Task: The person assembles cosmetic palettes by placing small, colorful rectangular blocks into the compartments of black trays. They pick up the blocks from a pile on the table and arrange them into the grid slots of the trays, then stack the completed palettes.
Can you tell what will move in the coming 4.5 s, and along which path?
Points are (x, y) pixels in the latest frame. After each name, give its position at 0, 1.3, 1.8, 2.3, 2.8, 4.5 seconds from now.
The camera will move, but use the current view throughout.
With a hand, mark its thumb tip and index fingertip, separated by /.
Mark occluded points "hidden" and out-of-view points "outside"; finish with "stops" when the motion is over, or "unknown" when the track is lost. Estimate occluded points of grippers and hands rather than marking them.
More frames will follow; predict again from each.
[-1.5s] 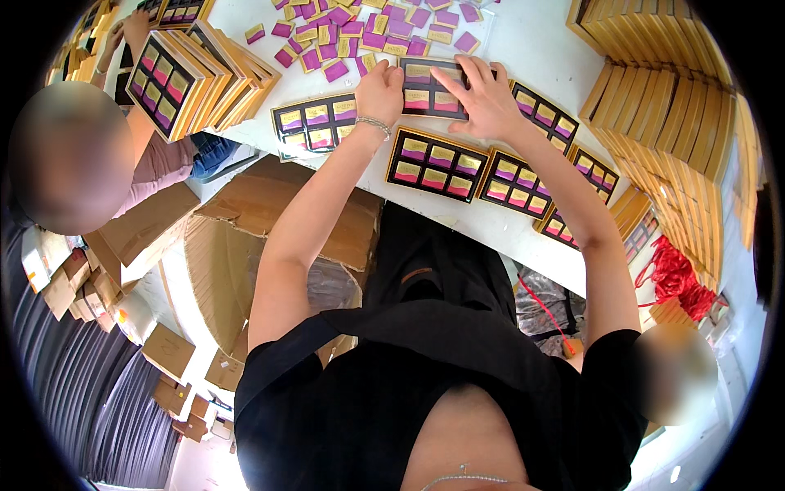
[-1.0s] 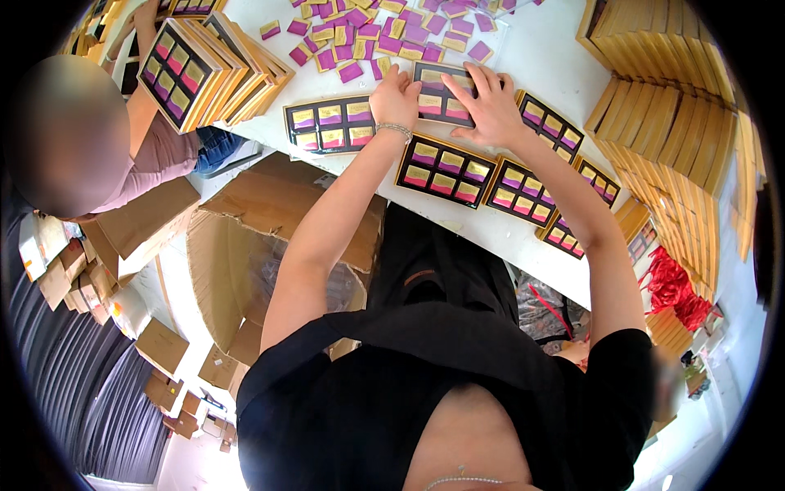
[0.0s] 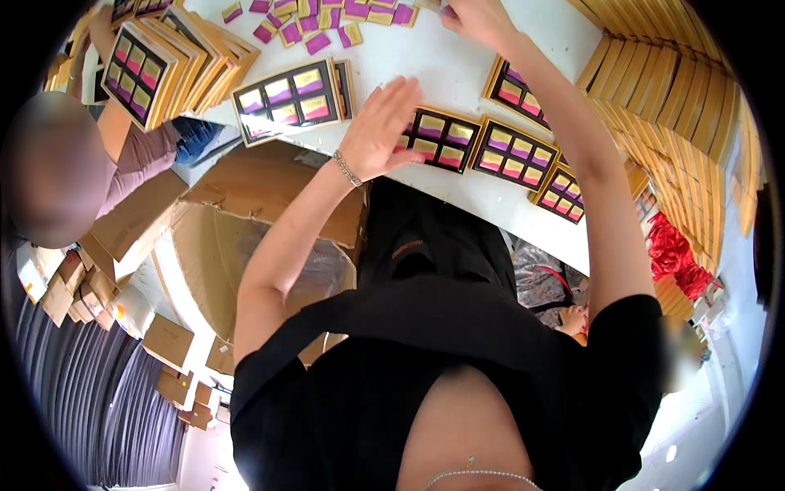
black and gold six-slot palette: (437, 137) (371, 133) (281, 102) (281, 102) (281, 102) hidden
black and gold six-slot palette: (521, 93) (521, 93) (521, 93) (521, 93) (525, 89) (274, 88)
clear plastic lid: hidden hidden outside (539, 84) (519, 88) (265, 107)
left hand: (419, 152)/(414, 83) (324, 140)/(315, 129) (254, 117)/(221, 122) (524, 83)/(504, 30) (479, 60)/(473, 57) (471, 162)/(482, 100)
right hand: (443, 17)/outside (408, 168)/(378, 112) outside (601, 91)/(609, 69) (521, 122)/(534, 67) (517, 188)/(533, 137)

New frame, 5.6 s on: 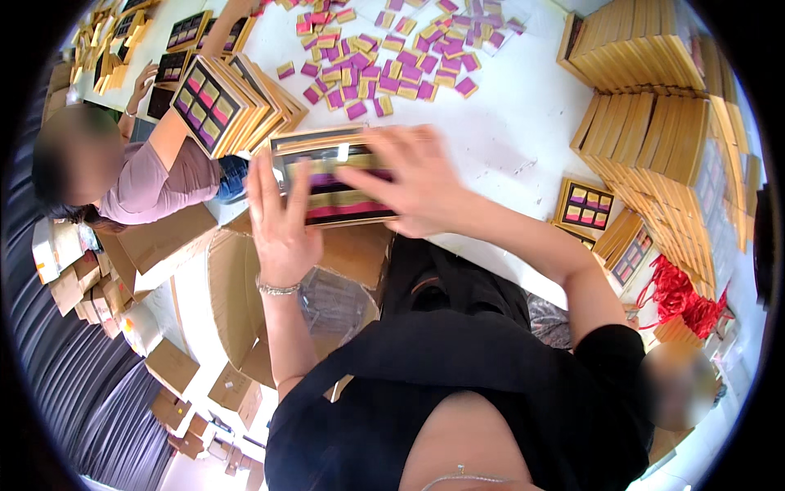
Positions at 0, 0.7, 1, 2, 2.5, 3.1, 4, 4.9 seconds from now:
black and gold six-slot palette: (340, 184) (309, 176) stops
black and gold six-slot palette: (577, 238) (577, 238) (577, 238) (533, 242) (534, 243) (535, 240) (431, 176) (431, 176)
black and gold six-slot palette: (585, 206) (585, 206) (585, 206) (585, 206) (585, 206) (585, 206) (585, 206) (560, 203)
clear plastic lid: hidden (541, 213) (582, 232) (538, 243) (537, 243) (536, 240) (431, 176) (431, 176)
clear plastic lid: hidden hidden hidden hidden hidden hidden (509, 127) (559, 202)
left hand: (312, 215)/(304, 158) (512, 211)/(502, 144) (560, 244)/(553, 211) (502, 248)/(526, 201) (497, 249)/(526, 201) (499, 258)/(526, 206) (475, 152)/(454, 110) (523, 206)/(544, 155)
right hand: (391, 215)/(347, 173) (551, 238)/(542, 217) (539, 285)/(590, 245) (532, 275)/(543, 231) (533, 276)/(542, 232) (525, 270)/(541, 227) (532, 148)/(539, 130) (553, 232)/(575, 191)

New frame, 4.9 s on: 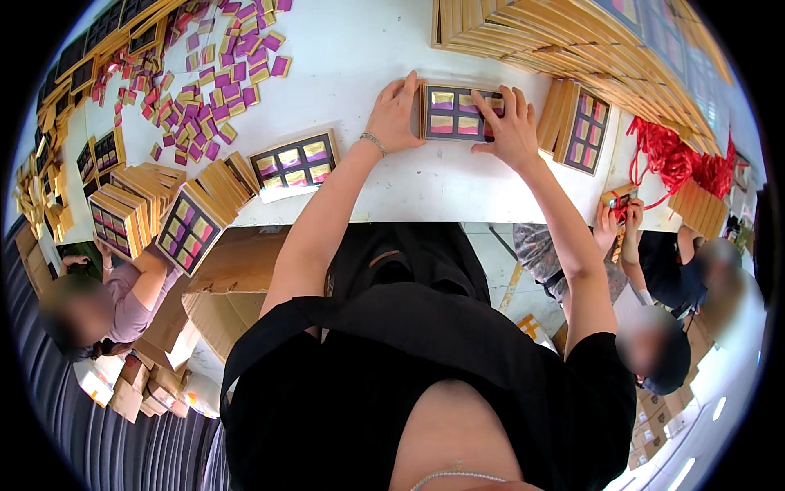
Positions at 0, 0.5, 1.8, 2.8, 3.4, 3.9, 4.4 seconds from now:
black and gold six-slot palette: (188, 231) (188, 231) (201, 243) (511, 146) (614, 139) (643, 143) (651, 154)
black and gold six-slot palette: (464, 113) (434, 106) hidden (575, 138) (615, 136) hidden hidden
stack of gold-edged palettes: (223, 188) (223, 188) (214, 232) (485, 130) (593, 116) (622, 129) (613, 131)
clear plastic lid: (464, 113) (434, 106) hidden (574, 137) (614, 135) hidden hidden
left hand: (425, 136)/(414, 72) (396, 197)/(366, 150) (187, 283)/(184, 236) (479, 92)/(507, 104) (601, 89)/(610, 99) (648, 146)/(621, 96) (458, 145)/(410, 106)
right hand: (477, 148)/(475, 91) (452, 144)/(449, 89) (185, 213)/(182, 209) (584, 130)/(573, 120) (627, 132)/(614, 127) (651, 135)/(661, 112) (652, 135)/(657, 119)

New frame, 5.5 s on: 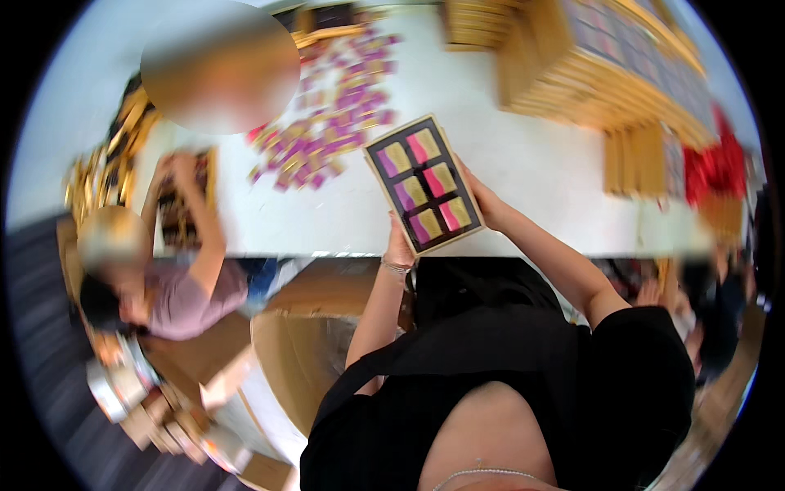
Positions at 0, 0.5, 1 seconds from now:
black and gold six-slot palette: (669, 163) (669, 163) (654, 154)
tall stack of gold-edged palettes: (423, 184) (607, 146) (618, 150)
left hand: (389, 206)/(416, 191) (573, 134)/(574, 134) (620, 140)/(600, 119)
right hand: (461, 167)/(436, 151) (642, 173)/(628, 161) (663, 175)/(663, 163)

